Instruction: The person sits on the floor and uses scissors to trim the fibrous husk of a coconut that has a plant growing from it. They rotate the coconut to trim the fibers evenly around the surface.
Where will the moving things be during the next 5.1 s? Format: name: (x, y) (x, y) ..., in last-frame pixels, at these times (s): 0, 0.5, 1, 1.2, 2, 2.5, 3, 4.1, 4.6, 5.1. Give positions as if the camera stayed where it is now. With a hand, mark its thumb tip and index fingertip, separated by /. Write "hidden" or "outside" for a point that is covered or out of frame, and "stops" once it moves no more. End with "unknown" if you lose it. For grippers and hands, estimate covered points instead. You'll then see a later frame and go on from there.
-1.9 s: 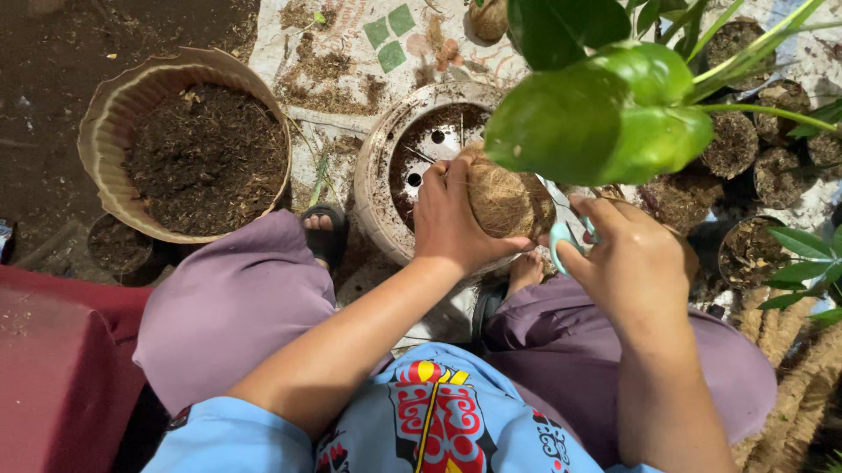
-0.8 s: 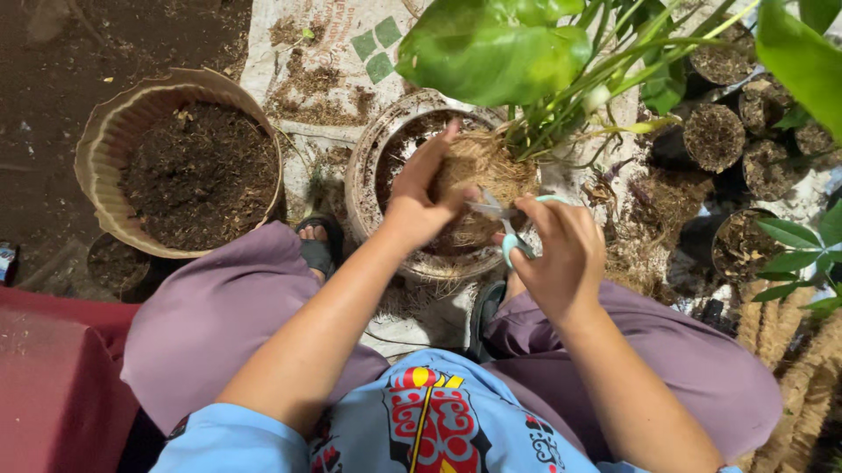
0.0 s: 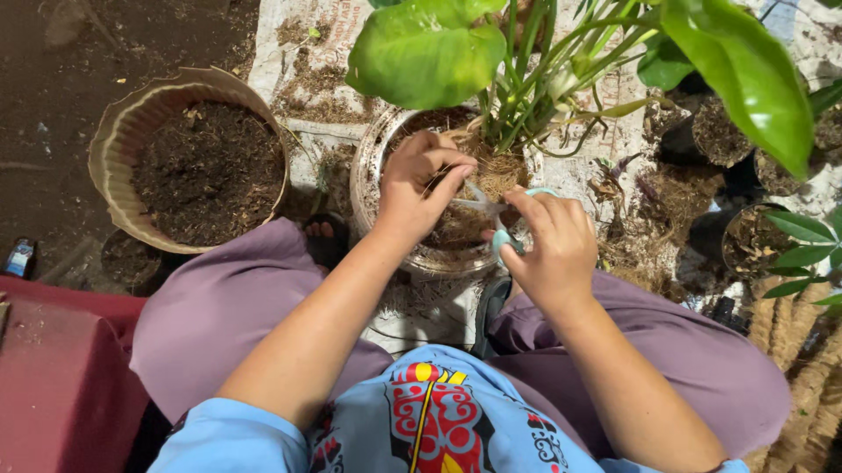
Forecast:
scissors with light teal handles: (500, 219) (510, 219) (507, 228) (507, 230) (508, 204) (514, 209) (515, 208) (521, 214) stops
left hand: (468, 170)/(468, 155) (470, 173)/(466, 165) (468, 177)/(464, 170) (465, 174)/(458, 167) (415, 156)/(380, 122) (491, 165)/(476, 150) (492, 160)/(476, 160) (489, 177)/(487, 169) (489, 201)/(483, 194) (480, 192)/(483, 171)
right hand: (500, 234)/(511, 194) (497, 247)/(521, 203) (500, 249)/(493, 238) (495, 254)/(493, 243) (495, 212)/(520, 174) (490, 218)/(525, 178) (487, 220)/(525, 184) stops

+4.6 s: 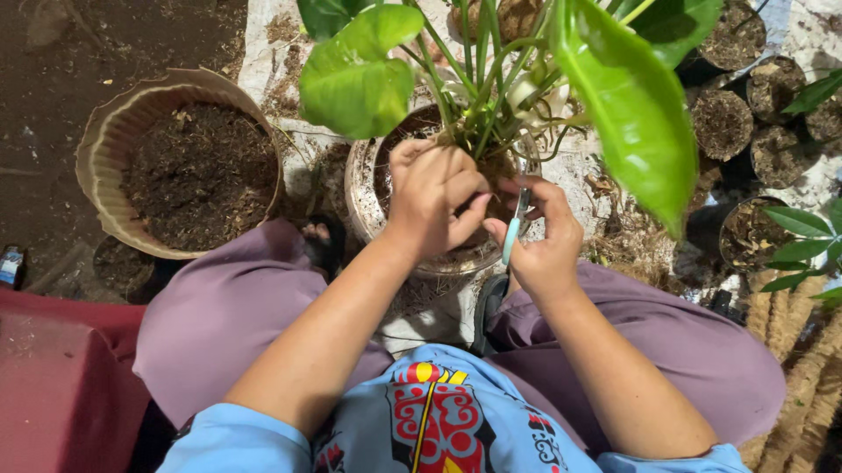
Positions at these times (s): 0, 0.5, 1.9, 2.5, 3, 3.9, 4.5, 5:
scissors with light teal handles: (520, 212) (518, 211) (519, 216) (537, 211) (528, 212) (529, 211) (532, 210) (546, 207)
left hand: (485, 200)/(480, 193) (476, 191)/(480, 169) (476, 186)/(453, 138) (482, 190)/(451, 152) (480, 189)/(451, 153) (481, 191)/(455, 167) (481, 188)/(450, 160) (480, 192)/(451, 144)
right hand: (482, 221)/(522, 181) (482, 223)/(520, 187) (494, 239)/(523, 194) (532, 237)/(548, 199) (515, 230)/(537, 199) (505, 231)/(539, 206) (518, 228)/(538, 207) (522, 217)/(557, 195)

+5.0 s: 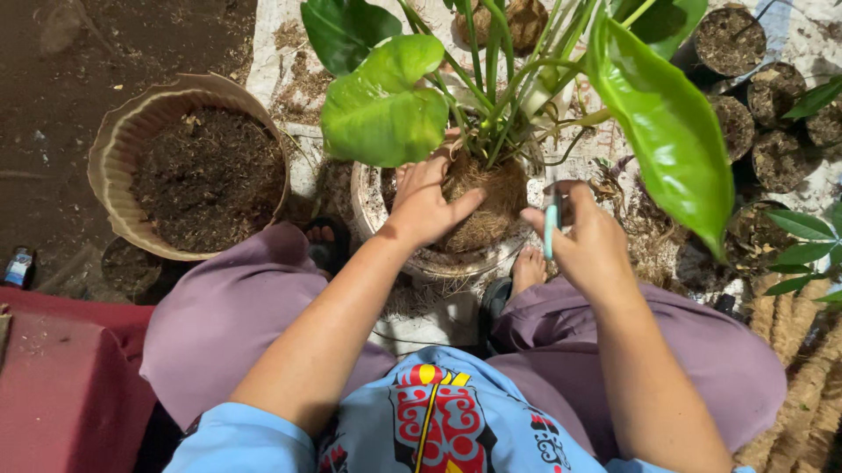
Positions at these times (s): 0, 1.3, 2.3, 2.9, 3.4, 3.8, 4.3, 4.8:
fibrous coconut ball with leafy plant: (479, 201) (488, 182) (453, 101) (446, 115) (447, 133) (446, 123) (444, 125) (449, 139)
scissors with light teal handles: (551, 210) (563, 166) (543, 78) (514, 185) (533, 182) (510, 181) (518, 182) (549, 171)
left hand: (485, 195)/(456, 146) (464, 158)/(449, 127) (372, 65)/(404, 80) (375, 92)/(388, 88) (377, 105)/(391, 94) (384, 102)/(382, 112) (378, 106)/(386, 100) (386, 108)/(373, 107)
right hand: (527, 220)/(561, 198) (551, 164)/(536, 142) (528, 64)/(501, 87) (496, 216)/(536, 162) (517, 209)/(540, 166) (493, 213)/(531, 164) (500, 205)/(537, 166) (530, 197)/(563, 158)

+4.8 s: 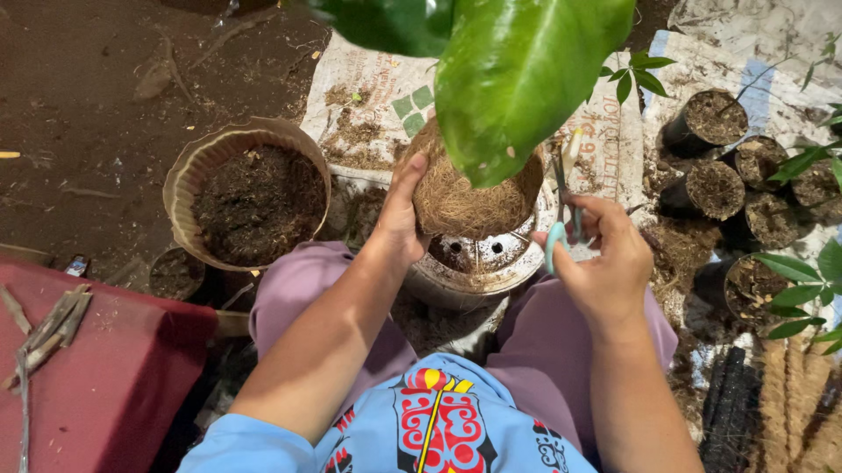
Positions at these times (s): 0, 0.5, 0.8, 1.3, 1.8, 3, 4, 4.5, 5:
fibrous coconut ball with leafy plant: (476, 184) (474, 177) (472, 172) (472, 175) (474, 179) (481, 201) (477, 196) stops
scissors with light teal handles: (563, 213) (573, 207) (552, 218) (574, 215) (573, 216) (571, 217) (570, 223) (572, 216) (562, 240)
left hand: (426, 154)/(411, 156) (414, 155)/(433, 152) (408, 151)/(440, 155) (408, 153)/(439, 154) (408, 155)/(443, 159) (419, 166)/(443, 169) (414, 165)/(441, 165) (411, 162)/(444, 162) (416, 173)/(440, 175)
right hand: (546, 235)/(576, 202) (563, 223)/(572, 198) (530, 245)/(560, 204) (547, 230)/(581, 198) (553, 234)/(570, 201) (552, 255)/(566, 195) (553, 263)/(561, 205) (551, 240)/(565, 195) (546, 263)/(564, 216)

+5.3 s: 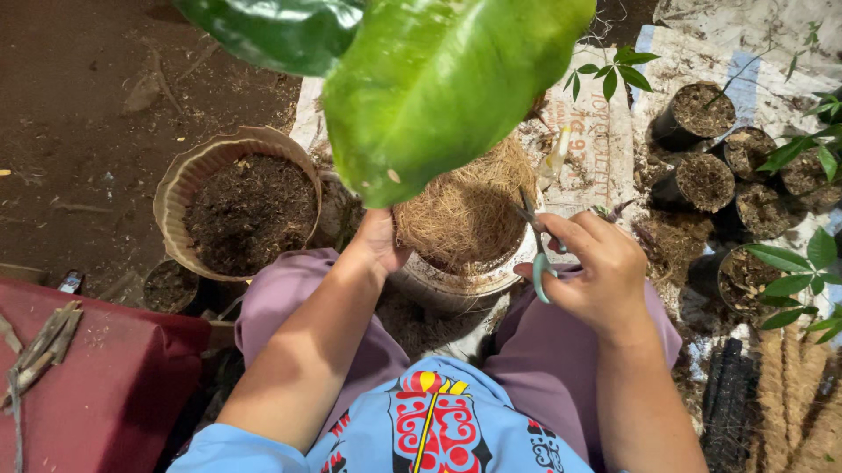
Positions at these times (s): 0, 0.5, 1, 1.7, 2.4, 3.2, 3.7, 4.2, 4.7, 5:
fibrous coconut ball with leafy plant: (464, 204) (465, 207) (466, 209) (468, 210) (466, 212) (503, 186) (474, 207) (462, 228) (447, 194) (450, 193)
scissors with light teal handles: (538, 239) (550, 235) (546, 231) (543, 230) (549, 232) (578, 195) (557, 194) (543, 203) (539, 237) (516, 241)
left hand: (397, 176)/(425, 183) (407, 182)/(425, 180) (418, 191)/(428, 185) (414, 174)/(421, 168) (417, 171)/(441, 156) (452, 176)/(445, 164) (455, 189)/(445, 144) (448, 177)/(462, 159) (413, 136)/(426, 143) (413, 136)/(427, 144)
right hand: (519, 266)/(539, 219) (529, 255)/(549, 213) (530, 259)/(547, 203) (535, 254)/(544, 201) (530, 243)/(549, 209) (570, 190)/(541, 174) (555, 184)/(511, 180) (532, 189)/(499, 192) (520, 266)/(549, 211) (506, 267)/(523, 217)

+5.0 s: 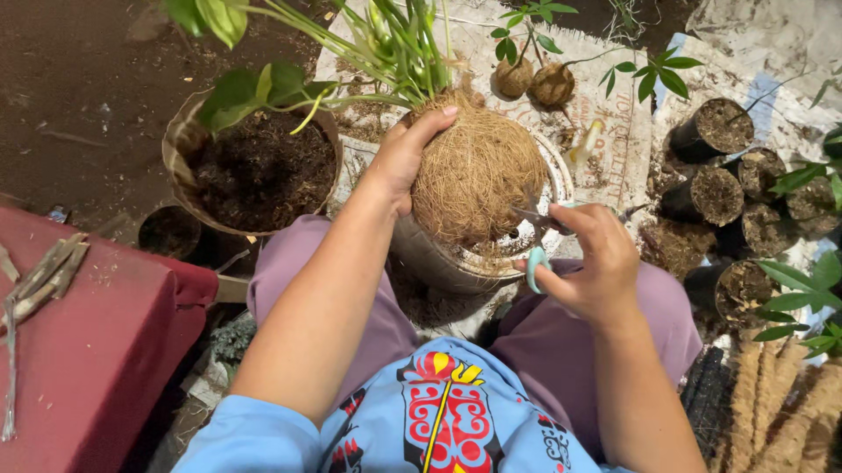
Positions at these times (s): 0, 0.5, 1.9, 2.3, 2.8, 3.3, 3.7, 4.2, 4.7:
fibrous coconut ball with leafy plant: (478, 176) (473, 179) (472, 194) (472, 195) (476, 195) (475, 201) (476, 193) (476, 187) (476, 196)
scissors with light teal handles: (542, 234) (544, 232) (568, 223) (539, 237) (576, 225) (550, 226) (571, 238) (561, 226) (548, 237)
left hand: (451, 111)/(458, 121) (451, 117)/(459, 122) (469, 138)/(460, 123) (466, 138)/(461, 125) (467, 141)/(455, 130) (468, 149)/(456, 135) (459, 138)/(452, 128) (446, 131)/(451, 126) (457, 142)/(454, 127)
right hand: (527, 259)/(555, 211) (535, 257)/(560, 212) (549, 230)/(570, 203) (542, 264)/(550, 215) (553, 250)/(576, 212) (534, 250)/(552, 216) (544, 260)/(569, 218) (541, 249)/(559, 220) (520, 256)/(553, 216)

